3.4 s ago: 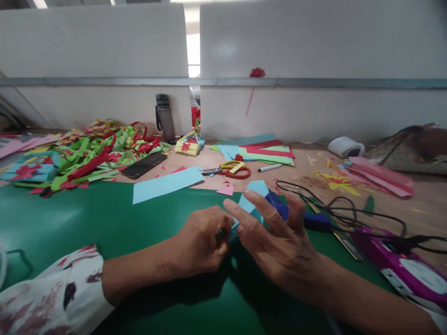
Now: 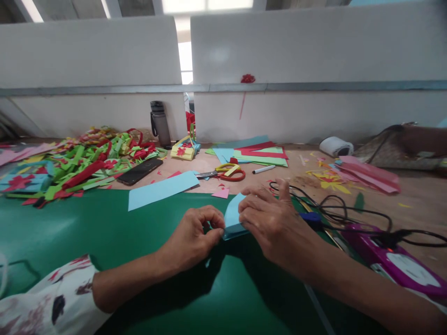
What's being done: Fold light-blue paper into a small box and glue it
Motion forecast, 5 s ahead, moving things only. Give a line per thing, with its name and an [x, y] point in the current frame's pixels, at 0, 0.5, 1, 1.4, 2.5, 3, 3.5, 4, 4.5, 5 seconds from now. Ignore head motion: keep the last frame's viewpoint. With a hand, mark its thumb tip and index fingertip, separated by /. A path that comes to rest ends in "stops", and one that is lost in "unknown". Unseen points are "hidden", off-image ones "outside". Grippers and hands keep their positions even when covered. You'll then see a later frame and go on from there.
folded light-blue paper box: [236, 216] [236, 215] [238, 208] [222, 180] [230, 206] [234, 208] [232, 212] [230, 212] [228, 213] [226, 215]
left hand: [221, 232]/[225, 238] [222, 229]/[225, 236] [224, 220]/[220, 218] [200, 197]/[199, 193] [207, 201]/[206, 196] [247, 241]/[242, 240] [240, 214]/[233, 238] [237, 216]/[234, 226] [239, 214]/[228, 229] [233, 214]/[223, 227]
right hand: [250, 218]/[244, 230] [251, 217]/[244, 226] [255, 200]/[245, 191] [256, 196]/[258, 167] [248, 201]/[260, 221] [244, 202]/[251, 220] [244, 202]/[249, 224] [245, 214]/[246, 227] [238, 223]/[251, 233] [237, 231]/[243, 236]

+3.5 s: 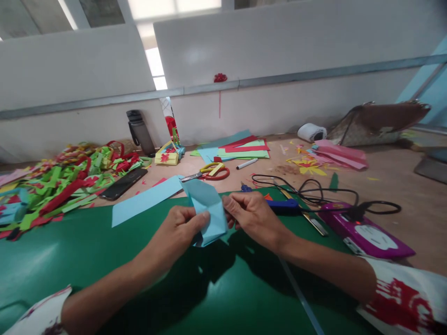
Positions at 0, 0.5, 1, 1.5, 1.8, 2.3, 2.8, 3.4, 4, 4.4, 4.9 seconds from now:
folded light-blue paper box: [208, 212] [206, 213] [206, 213] [205, 216] [203, 217] [204, 212] [204, 210] [205, 210] [202, 212] [199, 210] [194, 206]
left hand: [215, 213]/[211, 238] [212, 215]/[213, 225] [214, 212]/[207, 229] [209, 214]/[202, 228] [209, 214]/[200, 231] [207, 231]/[196, 197] [205, 232]/[208, 214] [208, 234]/[210, 229] [208, 232]/[208, 225] [207, 229]/[205, 224] [204, 226]/[206, 216]
right hand: [218, 200]/[227, 221] [220, 212]/[224, 224] [217, 221]/[229, 229] [217, 229]/[223, 233] [217, 237]/[224, 238] [220, 223]/[229, 240] [219, 222]/[228, 240] [219, 223]/[226, 232] [220, 230]/[224, 241] [216, 236]/[214, 238] [216, 228]/[220, 238]

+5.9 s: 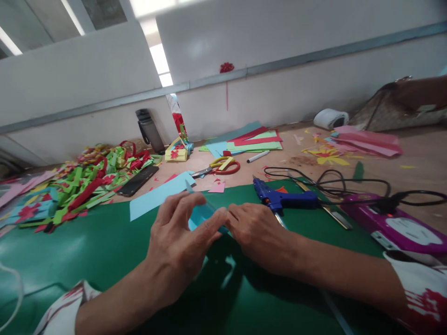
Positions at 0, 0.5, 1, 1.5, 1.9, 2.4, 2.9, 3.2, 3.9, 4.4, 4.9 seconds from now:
folded light-blue paper box: [204, 216] [218, 216] [220, 220] [225, 226] [224, 226] [225, 228] [224, 221] [225, 222] [231, 223] [224, 218] [228, 220]
left hand: [213, 226]/[223, 215] [220, 221]/[226, 224] [221, 224]/[222, 232] [218, 220]/[225, 228] [220, 222]/[227, 231] [221, 218]/[226, 226] [215, 218]/[223, 228] [214, 217]/[220, 227] [225, 217]/[224, 227] [213, 218]/[219, 230] [224, 211]/[224, 222]
right hand: [234, 222]/[226, 228] [245, 220]/[237, 226] [245, 223]/[238, 227] [230, 222]/[230, 228] [226, 223]/[225, 227] [230, 219]/[228, 228] [235, 217]/[233, 224] [249, 222]/[235, 225] [250, 226]/[233, 222] [254, 223]/[237, 222] [241, 215]/[232, 220]

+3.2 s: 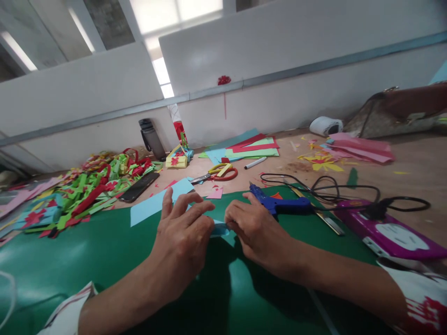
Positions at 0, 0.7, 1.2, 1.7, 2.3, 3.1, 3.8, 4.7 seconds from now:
folded light-blue paper box: [219, 227] [225, 228] [218, 223] [223, 225] [224, 225] [217, 206] [224, 212] [222, 216]
left hand: [208, 222]/[214, 232] [219, 222]/[218, 232] [208, 223]/[212, 234] [218, 216]/[219, 227] [218, 216]/[222, 225] [215, 227]/[213, 222] [229, 238]/[230, 244] [239, 254]/[231, 263]
right hand: [243, 227]/[229, 230] [244, 231]/[227, 227] [248, 229]/[231, 227] [235, 220]/[226, 225] [234, 220]/[229, 227] [235, 214]/[236, 223] [234, 206]/[244, 218] [233, 209]/[247, 218]

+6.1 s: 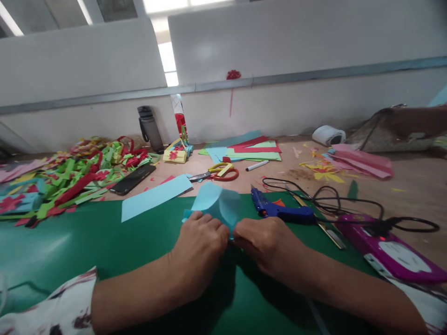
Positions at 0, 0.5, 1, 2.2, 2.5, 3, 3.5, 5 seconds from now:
left hand: [224, 239]/[218, 245] [200, 226]/[202, 230] [203, 233]/[202, 237] [205, 232]/[203, 232] [206, 240]/[210, 237] [207, 241]/[212, 237] [206, 238]/[213, 234] [199, 236]/[207, 234]
right hand: [239, 235]/[243, 246] [246, 218]/[252, 228] [246, 231]/[253, 241] [231, 233]/[229, 239] [232, 242]/[225, 241] [230, 241]/[223, 243] [231, 241]/[223, 244] [227, 245]/[216, 241]

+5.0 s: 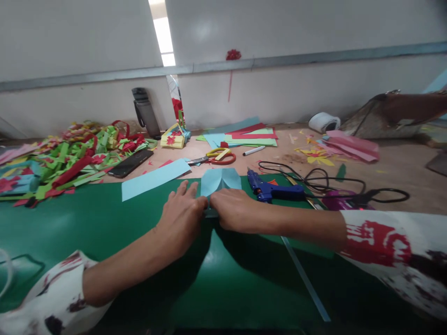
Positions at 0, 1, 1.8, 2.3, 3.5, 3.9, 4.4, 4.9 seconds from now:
left hand: [199, 211]/[206, 210] [197, 213]/[203, 211] [207, 208]/[204, 212] [205, 205]/[203, 210] [205, 207]/[202, 207] [204, 208]/[207, 197] [205, 210]/[205, 214] [207, 212]/[209, 217]

